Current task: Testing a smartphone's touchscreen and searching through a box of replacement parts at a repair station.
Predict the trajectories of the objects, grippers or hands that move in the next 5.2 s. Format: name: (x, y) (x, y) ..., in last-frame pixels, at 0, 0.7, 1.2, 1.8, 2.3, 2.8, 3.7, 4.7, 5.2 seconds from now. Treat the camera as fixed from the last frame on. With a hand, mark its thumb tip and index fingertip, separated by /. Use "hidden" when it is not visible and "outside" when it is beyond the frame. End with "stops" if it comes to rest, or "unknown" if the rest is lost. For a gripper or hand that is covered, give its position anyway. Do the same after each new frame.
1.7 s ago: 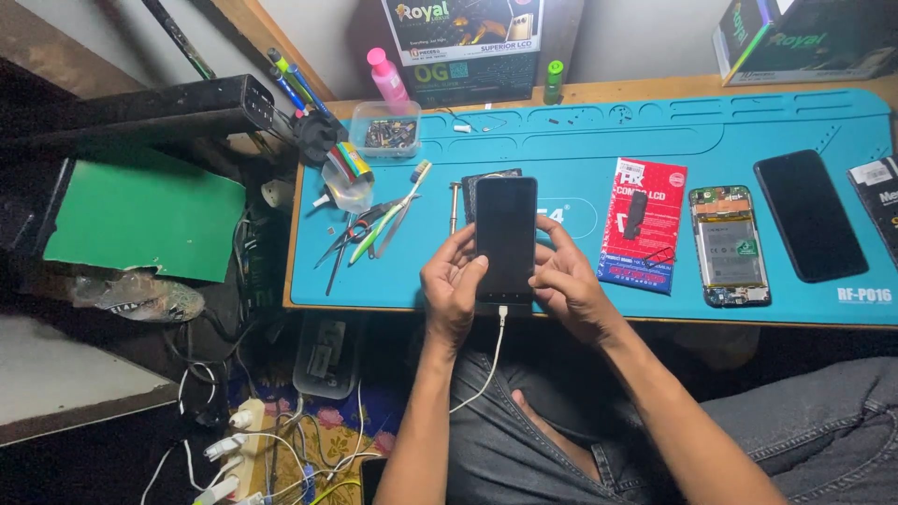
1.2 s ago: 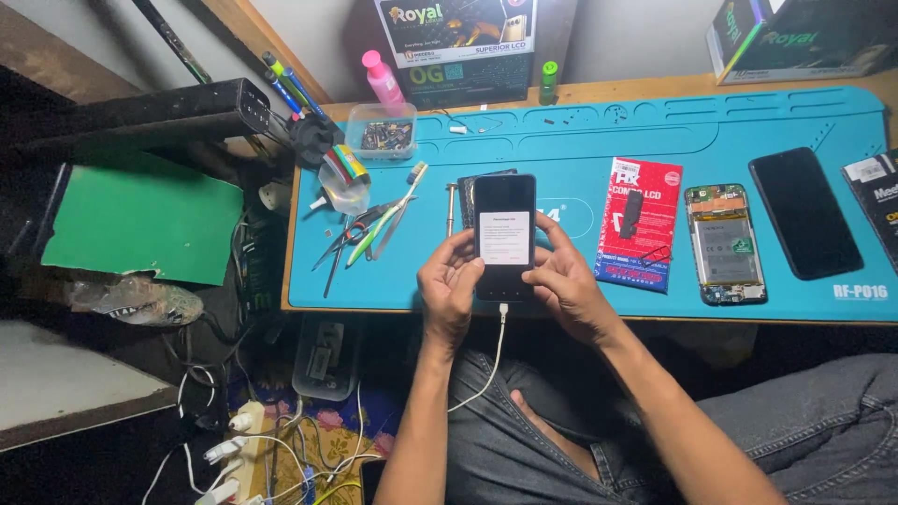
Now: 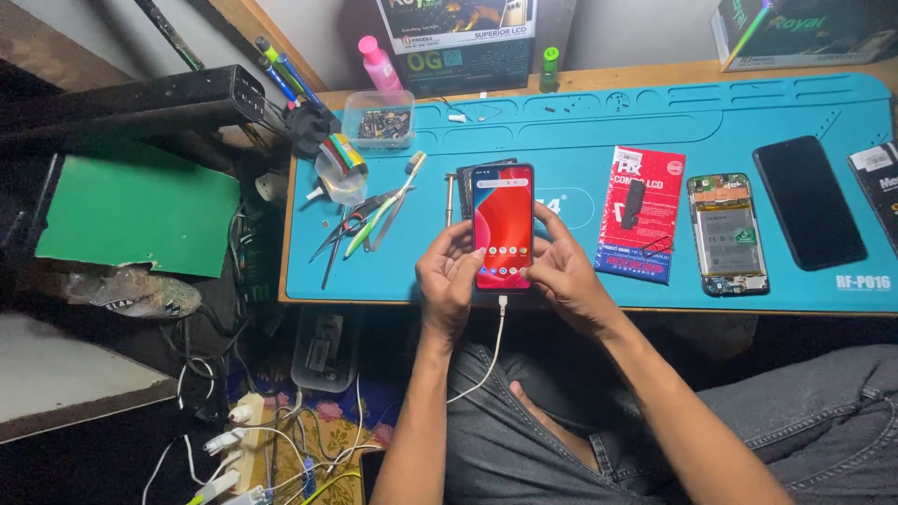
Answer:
left hand: (482, 254)/(477, 223) (481, 251)/(479, 225) (491, 249)/(479, 224) (484, 248)/(478, 222) (483, 249)/(477, 224) (492, 231)/(485, 228) (481, 240)/(482, 227) stops
right hand: (524, 273)/(526, 202) (528, 277)/(522, 203) (528, 278)/(523, 203) (528, 278)/(522, 205) (528, 278)/(524, 205) (528, 279)/(522, 204) (527, 279)/(518, 206) (528, 281)/(520, 205) (506, 284)/(517, 203)

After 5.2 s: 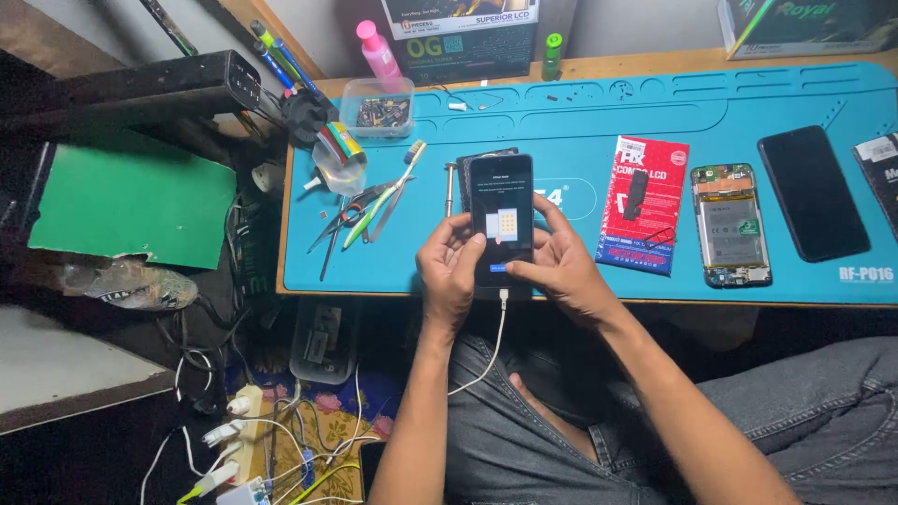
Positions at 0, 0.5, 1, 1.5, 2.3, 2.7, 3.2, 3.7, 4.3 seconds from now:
left hand: (485, 235)/(485, 216) (486, 237)/(484, 216) (484, 237)/(483, 215) (479, 236)/(478, 216) (480, 235)/(481, 210) (478, 234)/(478, 208) (480, 236)/(479, 209) (481, 244)/(477, 208) (490, 277)/(478, 207)
right hand: (507, 275)/(519, 193) (528, 270)/(522, 195) (524, 273)/(523, 191) (522, 273)/(521, 191) (523, 271)/(522, 192) (524, 272)/(522, 193) (523, 272)/(522, 193) (520, 279)/(524, 189) (531, 268)/(531, 186)

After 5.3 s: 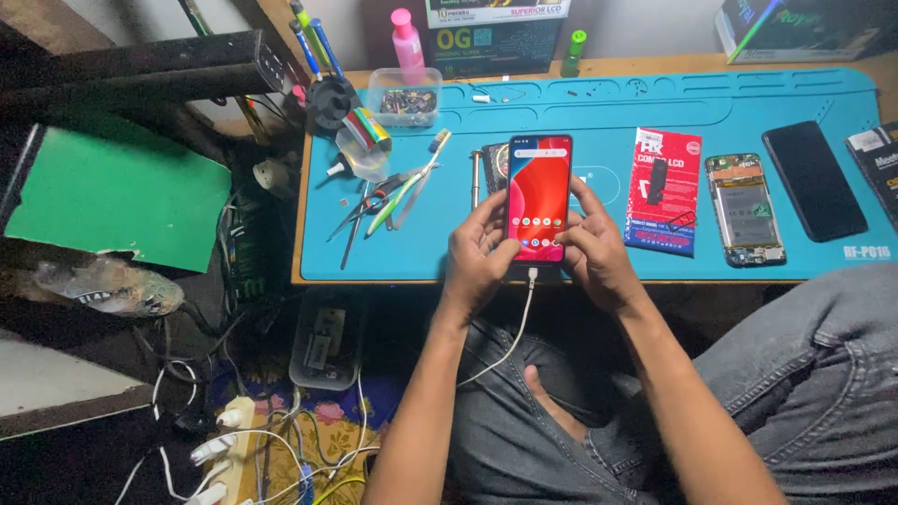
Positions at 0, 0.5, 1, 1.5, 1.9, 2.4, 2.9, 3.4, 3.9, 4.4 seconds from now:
right hand: (563, 237)/(565, 179) (560, 251)/(562, 178) (560, 254)/(556, 182) stops

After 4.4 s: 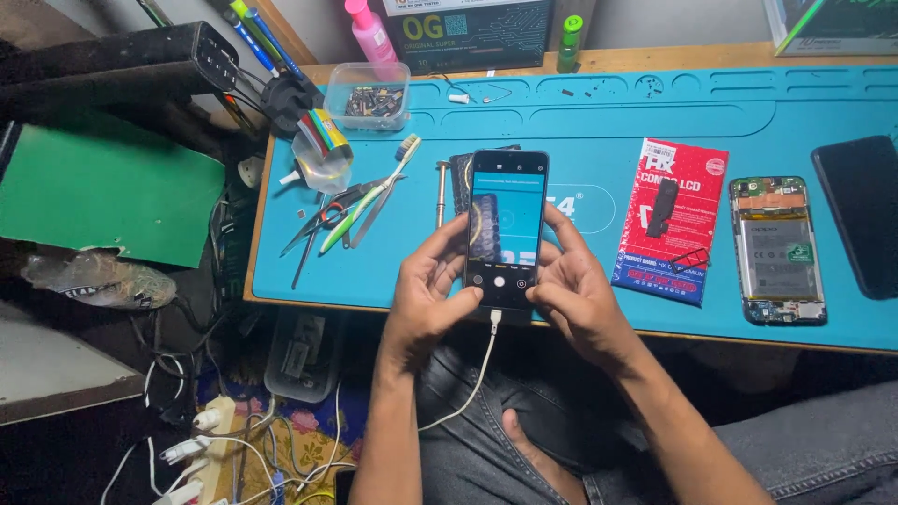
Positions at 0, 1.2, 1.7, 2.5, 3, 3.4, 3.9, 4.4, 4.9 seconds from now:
black smartphone with red wallpaper and white charging cable: (505, 227) (502, 233) (500, 242) (489, 259) (494, 254) stops
left hand: (481, 298)/(474, 220) (467, 280)/(468, 220) (468, 275)/(465, 218) (486, 281)/(445, 190) (477, 279)/(435, 193) (464, 273)/(481, 221) (480, 284)/(455, 201) (471, 279)/(424, 190) (462, 272)/(479, 223)
right hand: (528, 296)/(528, 203) (527, 284)/(532, 207) (526, 280)/(530, 210) (515, 294)/(511, 219) stops

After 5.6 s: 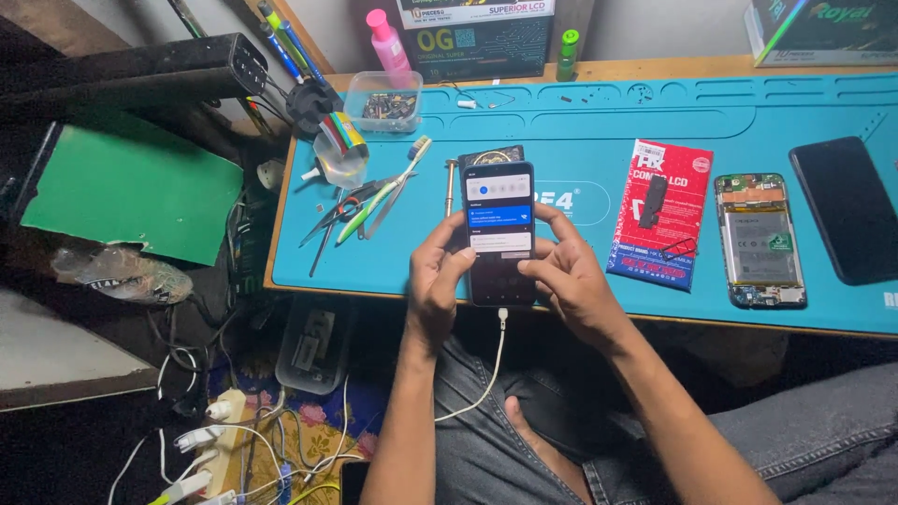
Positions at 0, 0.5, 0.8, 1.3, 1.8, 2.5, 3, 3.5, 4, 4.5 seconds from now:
black smartphone with red wallpaper and white charging cable: (501, 234) (500, 233) (501, 233) (497, 236) (497, 236) (499, 235) (499, 234) (502, 228) (493, 211) (512, 208)
left hand: (471, 254)/(487, 211) (469, 256)/(481, 214) (470, 253)/(481, 215) (479, 256)/(449, 178) (487, 264)/(449, 179) (477, 257)/(490, 209) (477, 259)/(490, 211) (513, 248)/(470, 200) (529, 247)/(456, 187) (535, 237)/(478, 189)
right hand: (519, 265)/(519, 203) (521, 265)/(523, 203) (523, 265)/(525, 203) (519, 268)/(520, 205) (514, 271)/(513, 206) (517, 271)/(514, 203) (516, 261)/(515, 204) (561, 231)/(527, 205) (626, 212)/(554, 182) (883, 243)/(785, 170)

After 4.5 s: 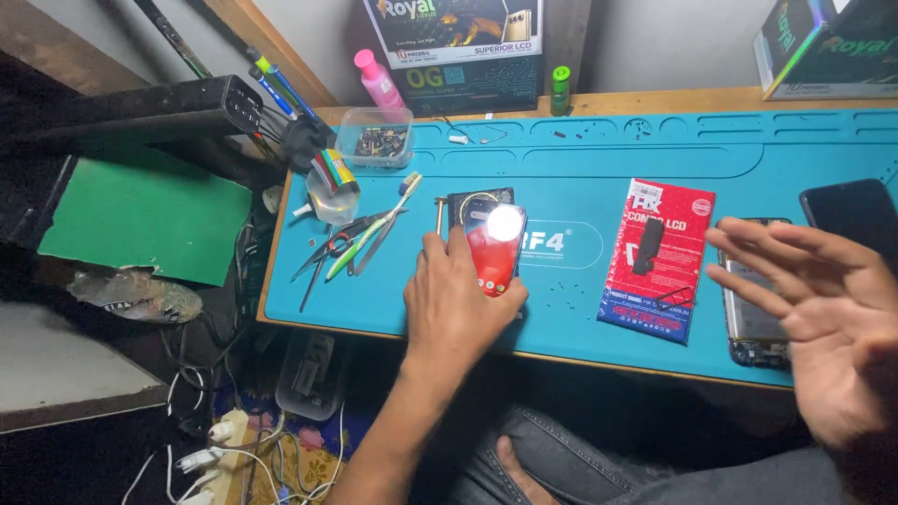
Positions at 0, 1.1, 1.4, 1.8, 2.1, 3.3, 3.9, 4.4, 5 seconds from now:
black smartphone with red wallpaper and white charging cable: (494, 252) (490, 259) (468, 273) (481, 277) (478, 261) (479, 271) stops
left hand: (517, 283)/(460, 232) (516, 290)/(458, 240) (509, 306)/(431, 261) (462, 294)/(417, 244) (401, 252)/(410, 216) (383, 263)/(401, 257) (394, 258)/(398, 236) (383, 250)/(400, 242) (387, 247)/(406, 245)
right hand: (867, 344)/(774, 233) (675, 339)/(659, 321) (530, 302)/(511, 264) (529, 271)/(497, 254) (525, 267)/(494, 233) (519, 282)/(497, 245) stops

